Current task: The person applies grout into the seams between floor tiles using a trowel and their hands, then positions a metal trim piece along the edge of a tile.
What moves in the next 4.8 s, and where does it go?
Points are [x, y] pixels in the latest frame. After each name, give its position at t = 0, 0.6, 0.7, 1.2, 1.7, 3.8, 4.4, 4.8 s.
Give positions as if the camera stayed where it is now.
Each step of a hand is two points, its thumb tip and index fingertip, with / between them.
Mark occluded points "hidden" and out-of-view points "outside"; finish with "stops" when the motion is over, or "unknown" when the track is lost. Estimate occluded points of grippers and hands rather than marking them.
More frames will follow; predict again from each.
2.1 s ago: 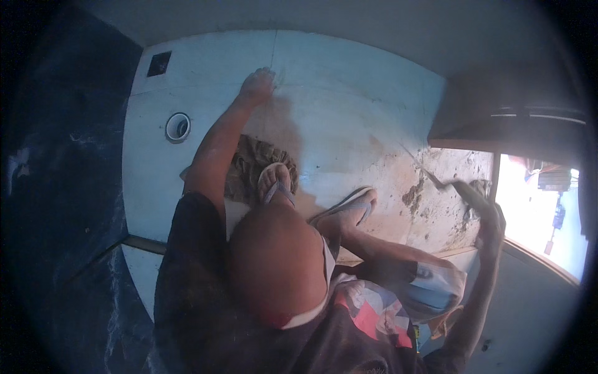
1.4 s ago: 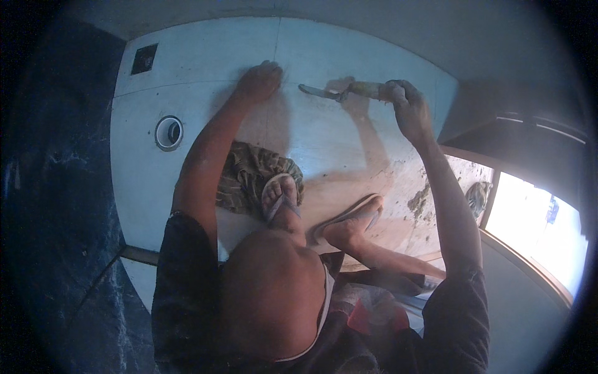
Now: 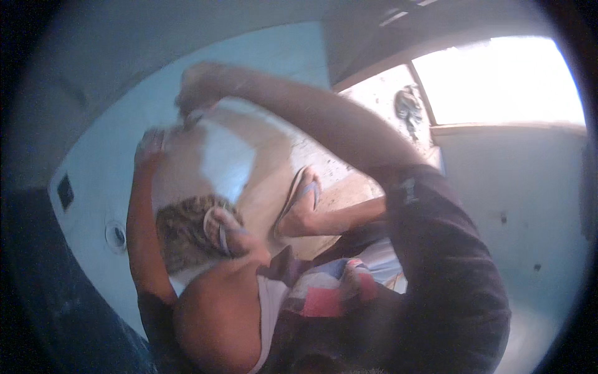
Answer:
pointed steel trowel with wooden handle: [192, 118] [214, 121] [203, 123] [190, 104] [183, 104] [206, 126] [187, 105] [197, 128]
left hand: [161, 144]/[160, 132] [173, 138]/[171, 128] [163, 139]/[161, 131] [170, 135]/[171, 122] [169, 130]/[170, 122] [176, 129]/[180, 117] stops
right hand: [192, 122]/[192, 108] [223, 117]/[229, 110] [215, 123]/[219, 111] [193, 92]/[201, 78] [187, 78]/[189, 68] [221, 116]/[230, 108] [192, 79]/[189, 80] [210, 118]/[213, 120]

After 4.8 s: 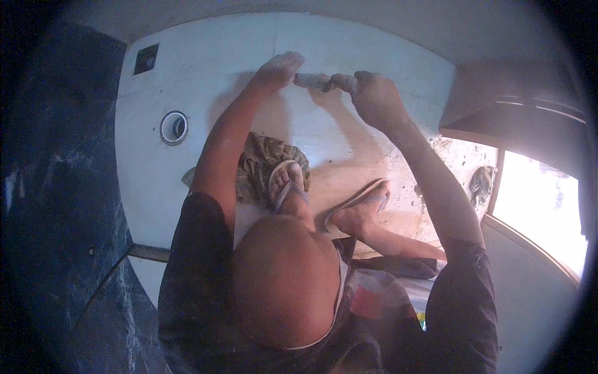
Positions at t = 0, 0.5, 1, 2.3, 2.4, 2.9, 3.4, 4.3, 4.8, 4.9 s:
pointed steel trowel with wooden handle: [329, 83] [329, 73] [326, 64] [338, 75] [342, 78] [338, 81] [338, 88] [365, 107] [371, 120] [372, 123]
left hand: [292, 71]/[302, 60] [293, 71]/[302, 62] [293, 70]/[301, 61] [286, 60]/[276, 42] [288, 62]/[278, 44] [296, 79]/[294, 67] [297, 85]/[299, 75] [299, 91]/[300, 73] [302, 108]/[300, 99] [311, 114]/[309, 107]
right hand: [348, 83]/[346, 86] [350, 63]/[355, 61] [340, 59]/[352, 51] [381, 71]/[370, 60] [381, 72]/[372, 64] [372, 70]/[372, 70] [373, 84]/[373, 84] [400, 118]/[397, 115] [406, 139]/[404, 134] [405, 142]/[404, 136]

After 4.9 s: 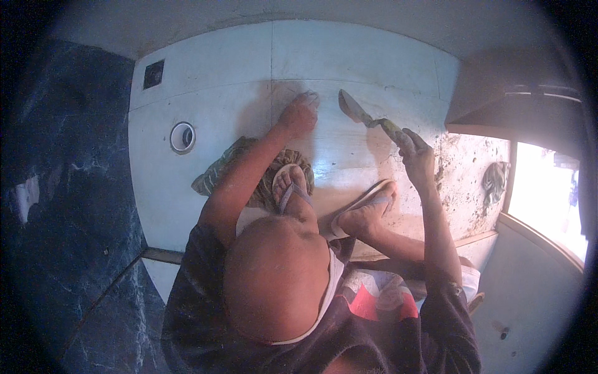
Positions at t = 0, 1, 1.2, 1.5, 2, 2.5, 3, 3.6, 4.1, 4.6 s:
pointed steel trowel with wooden handle: [371, 122] [416, 120] [422, 135] [384, 133] [325, 111] [305, 104] [292, 92] [297, 64] [294, 84] [290, 94]
left hand: [313, 118]/[311, 112] [312, 103]/[304, 85] [309, 96]/[300, 81] [290, 82]/[279, 73] [264, 78]/[263, 76] [276, 87]/[280, 90] [274, 83]/[277, 85] [274, 73]/[277, 75] [278, 81]/[278, 82] [273, 79]/[275, 80]
right hand: [405, 140]/[405, 133] [434, 146]/[429, 152] [438, 159]/[434, 165] [408, 158]/[403, 161] [351, 127]/[345, 132] [327, 115]/[325, 126] [306, 95]/[311, 104] [318, 48]/[310, 45] [304, 78]/[309, 91] [302, 98]/[310, 113]

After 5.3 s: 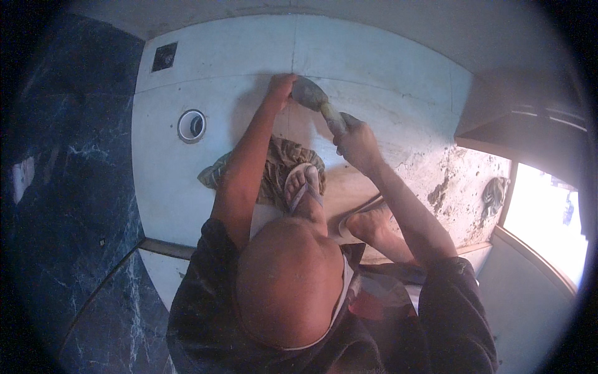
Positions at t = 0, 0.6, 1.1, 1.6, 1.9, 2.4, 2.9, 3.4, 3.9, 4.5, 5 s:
pointed steel trowel with wooden handle: [320, 103] [321, 106] [316, 111] [313, 114] [319, 123] [338, 119] [434, 145] [507, 182] [501, 155] [475, 158] [471, 150]
left hand: [297, 76]/[298, 78] [297, 76]/[298, 78] [292, 77]/[293, 79] [291, 79]/[290, 80] [300, 84]/[299, 89] [294, 80]/[286, 74] [298, 94]/[295, 76] [329, 98]/[333, 82] [418, 105]/[420, 95] [436, 126]/[441, 115] [445, 133]/[447, 124]
right hand: [333, 117]/[335, 130] [332, 126]/[333, 122] [327, 136]/[331, 125] [323, 144]/[331, 131] [330, 152]/[336, 137] [354, 138]/[353, 130] [448, 168]/[444, 166] [511, 204]/[512, 200] [502, 179]/[506, 171] [481, 189]/[486, 179] [477, 179]/[479, 172]

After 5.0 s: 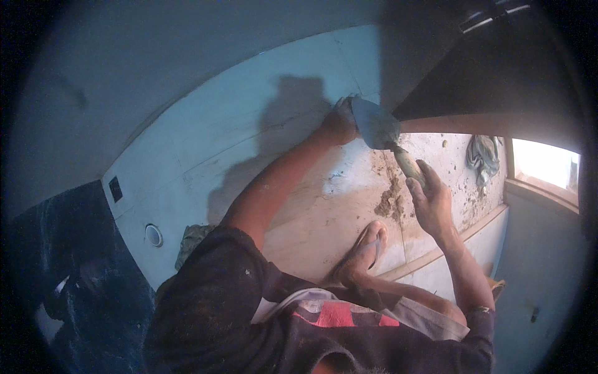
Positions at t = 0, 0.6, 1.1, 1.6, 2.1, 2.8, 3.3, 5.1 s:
pointed steel trowel with wooden handle: [392, 143] [353, 122] [259, 164] [222, 182] [208, 186] [182, 189] [148, 197] [196, 205]
left hand: [367, 126]/[368, 112] [254, 145]/[256, 137] [191, 166]/[185, 164] [187, 170]/[186, 167] [189, 170]/[191, 167] [195, 165]/[200, 166] [193, 163]/[194, 164] [200, 168]/[205, 173]
right hand: [413, 182]/[419, 166] [389, 150]/[386, 137] [289, 170]/[292, 166] [246, 188]/[248, 183] [227, 193]/[230, 186] [188, 183]/[199, 187] [147, 200]/[148, 197] [201, 226]/[207, 214]

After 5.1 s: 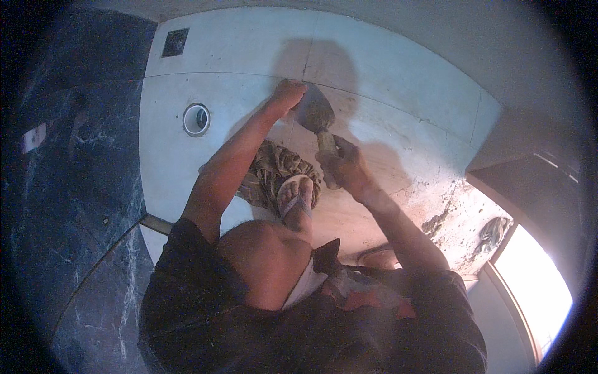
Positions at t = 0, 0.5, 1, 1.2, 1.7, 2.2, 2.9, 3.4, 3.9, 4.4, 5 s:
pointed steel trowel with wooden handle: [321, 127] [317, 101] [296, 99] [288, 116] [294, 128] [292, 120] [289, 128] [324, 131] [328, 112] [339, 100] [326, 128]
left hand: [303, 87]/[300, 95] [305, 84]/[307, 85] [297, 83]/[298, 86] [298, 87]/[295, 87] [302, 83]/[297, 86] [302, 87]/[295, 89] [301, 83]/[295, 86] [312, 95]/[309, 95] [319, 96]/[321, 95] [321, 99]/[323, 94] [320, 91]/[315, 93]
right hand: [318, 153]/[322, 143] [325, 97]/[314, 99] [273, 105]/[267, 102] [267, 140]/[280, 125] [278, 161]/[289, 143] [301, 118]/[302, 108] [309, 102]/[312, 102] [327, 113]/[328, 114] [328, 107]/[329, 101] [331, 104]/[331, 100] [333, 103]/[332, 102]

